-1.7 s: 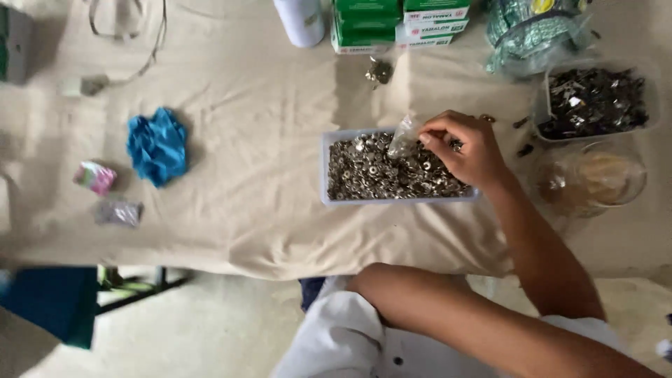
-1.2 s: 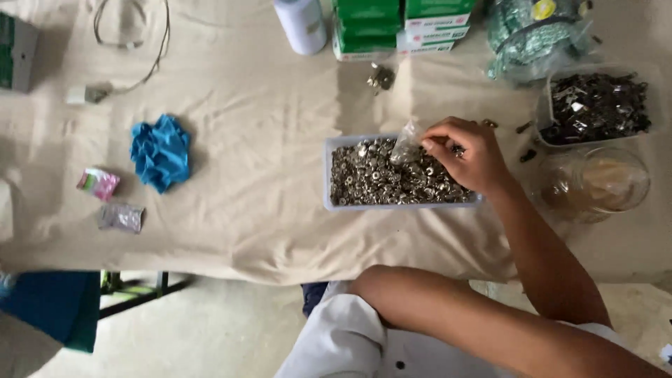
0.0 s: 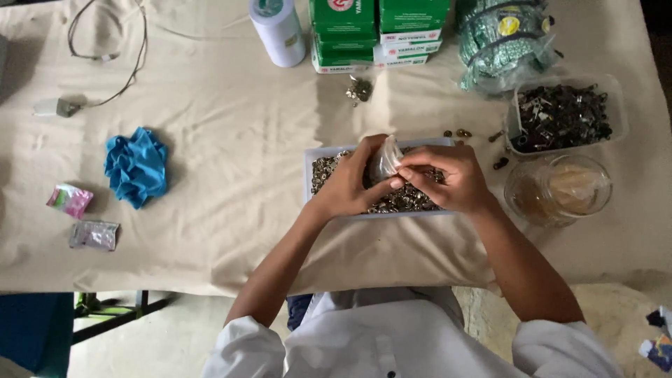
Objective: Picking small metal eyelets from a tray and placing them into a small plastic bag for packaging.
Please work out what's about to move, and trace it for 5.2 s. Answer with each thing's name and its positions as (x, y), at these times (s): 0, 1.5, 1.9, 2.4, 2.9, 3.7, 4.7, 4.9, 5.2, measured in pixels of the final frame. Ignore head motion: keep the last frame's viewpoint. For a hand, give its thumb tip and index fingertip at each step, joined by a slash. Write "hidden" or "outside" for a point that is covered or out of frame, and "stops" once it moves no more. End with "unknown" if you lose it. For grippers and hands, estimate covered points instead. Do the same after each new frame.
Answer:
small clear plastic bag: (385, 161) (381, 159) (383, 161) (393, 166) (377, 167) (367, 160) (369, 161) (372, 169) (373, 175)
left hand: (402, 186)/(391, 139) (416, 318)/(417, 313) (392, 227)/(402, 212) (400, 198)/(394, 145) (391, 184)/(395, 153) (375, 177)/(378, 150) (375, 177)/(379, 154) (382, 186)/(383, 157) (390, 195)/(387, 161)
right hand: (407, 168)/(398, 165) (396, 165)/(397, 168) (398, 165)/(398, 168) (409, 181)/(397, 176) (413, 179)/(396, 151) (402, 165)/(393, 160) (400, 179)/(394, 176) (402, 170)/(398, 165) (398, 174)/(392, 165)

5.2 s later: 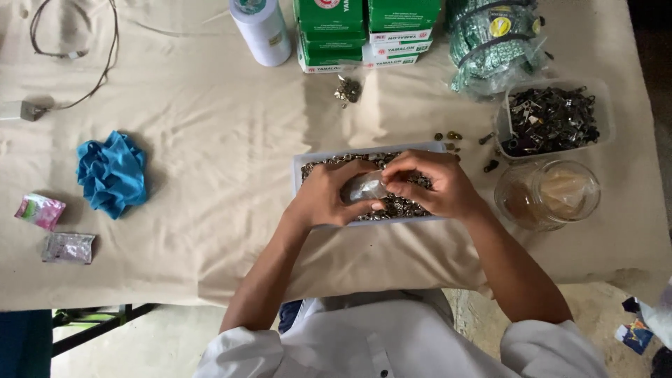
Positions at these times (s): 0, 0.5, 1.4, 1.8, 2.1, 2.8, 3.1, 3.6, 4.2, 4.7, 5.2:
small clear plastic bag: (365, 187) (377, 174) (353, 143) (339, 136) (341, 152) (361, 166) (365, 172) (353, 157) (348, 137) (354, 151) (356, 151)
left hand: (384, 208)/(379, 171) (376, 197)/(379, 163) (361, 163)/(350, 157) (351, 155)/(338, 149) (360, 164)/(345, 156) (367, 179)/(362, 162) (370, 180)/(368, 168) (356, 166)/(355, 156) (363, 163)/(342, 126) (367, 168)/(356, 143) (374, 173)/(348, 171)
right hand: (391, 187)/(385, 176) (399, 176)/(392, 172) (367, 196)/(363, 186) (369, 200)/(365, 188) (376, 194)/(373, 186) (388, 175)/(380, 168) (396, 172)/(387, 164) (401, 166)/(388, 159) (379, 191)/(375, 185) (385, 173)/(375, 168) (397, 172)/(380, 161)

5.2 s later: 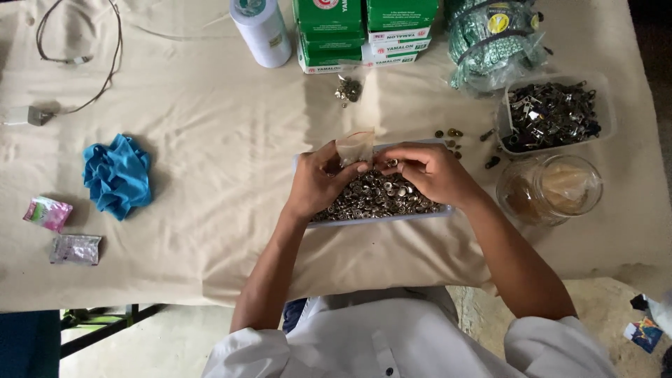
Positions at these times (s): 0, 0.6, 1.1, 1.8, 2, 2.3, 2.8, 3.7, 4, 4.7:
small clear plastic bag: (355, 148) (352, 145) (351, 149) (342, 152) (349, 158) (351, 165) (359, 169) (363, 178) (354, 161) (346, 152)
left hand: (373, 169)/(347, 167) (362, 164)/(348, 156) (364, 169)/(353, 148) (358, 164)/(353, 142) (358, 166)/(357, 157) (360, 169)/(363, 162) (369, 181)/(364, 173) (376, 187)/(369, 182) (360, 172)/(358, 162) (362, 162)/(359, 145)
right hand: (397, 168)/(380, 158) (395, 161)/(381, 155) (395, 170)/(382, 173) (394, 188)/(402, 186) (392, 183)/(400, 183) (394, 178)/(398, 178) (395, 179)/(398, 174) (396, 169)/(388, 163) (373, 193)/(369, 178) (383, 188)/(379, 183)

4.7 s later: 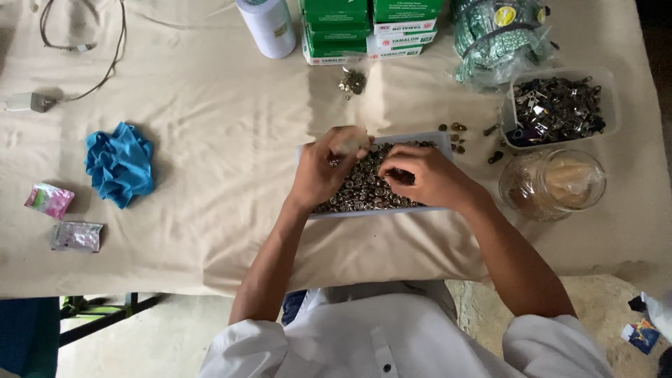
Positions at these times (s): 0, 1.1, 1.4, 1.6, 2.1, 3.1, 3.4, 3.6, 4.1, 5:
small clear plastic bag: (350, 142) (348, 141) (358, 136) (363, 163) (369, 166) (365, 166) (365, 143) (360, 135) (356, 134) (357, 142)
left hand: (365, 152)/(363, 135) (373, 162)/(362, 127) (365, 153)/(361, 118) (369, 173)/(369, 138) (379, 169)/(387, 141) (368, 172)/(373, 155) (370, 166)/(366, 136) (370, 158)/(361, 132) (368, 154)/(361, 136) (363, 153)/(360, 138)
right hand: (386, 179)/(382, 174) (397, 165)/(385, 153) (398, 159)/(387, 153) (398, 160)/(387, 156) (398, 158)/(392, 154) (401, 165)/(389, 154) (383, 176)/(374, 158) (382, 180)/(375, 167) (379, 181)/(375, 176) (394, 160)/(383, 153)

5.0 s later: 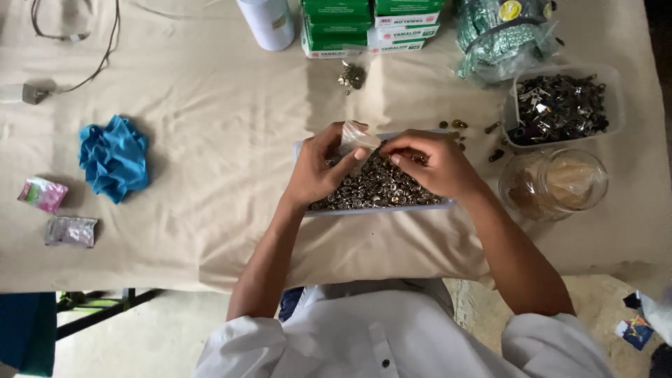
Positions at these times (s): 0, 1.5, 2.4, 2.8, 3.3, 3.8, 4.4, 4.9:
small clear plastic bag: (357, 141) (352, 151) (354, 152) (354, 153) (354, 154) (363, 158) (363, 156) (366, 147)
left hand: (364, 152)/(360, 136) (370, 166)/(361, 134) (370, 163)/(368, 140) (371, 162)/(368, 140) (365, 157)/(370, 141) (366, 161)/(381, 145) (367, 175)/(369, 154) (370, 169)/(364, 148)
right hand: (395, 159)/(384, 152) (387, 166)/(384, 154) (388, 168)/(393, 159) (386, 168)/(385, 157) (387, 164)/(383, 154) (394, 160)/(391, 147) (406, 155)/(397, 149) (405, 180)/(402, 177)

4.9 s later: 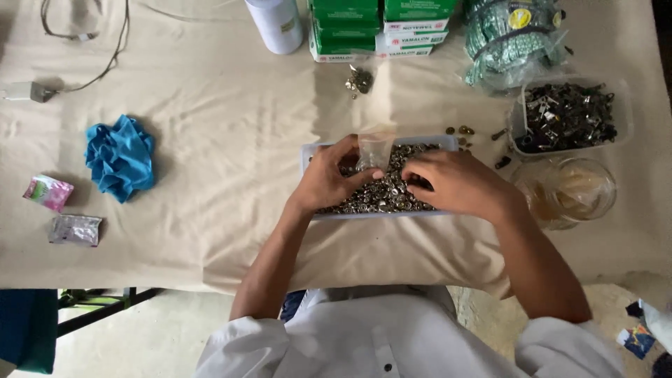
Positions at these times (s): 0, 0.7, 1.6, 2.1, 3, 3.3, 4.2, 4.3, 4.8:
small clear plastic bag: (374, 152) (383, 159) (372, 150) (372, 142) (373, 146) (375, 145) (363, 134) stops
left hand: (378, 174)/(372, 153) (384, 180)/(381, 161) (379, 166)/(365, 163) (377, 162)/(362, 160) (377, 161)/(366, 157) (371, 162)/(372, 145) (368, 148)/(361, 133) (367, 146)/(361, 132) (377, 159)/(365, 143)
right hand: (412, 186)/(409, 183) (414, 158)/(410, 151) (404, 202)/(402, 192) (403, 205)/(399, 200) (466, 113)/(457, 108) (473, 132)/(465, 126) (388, 180)/(388, 164) (391, 177)/(389, 167) (400, 165)/(391, 163)

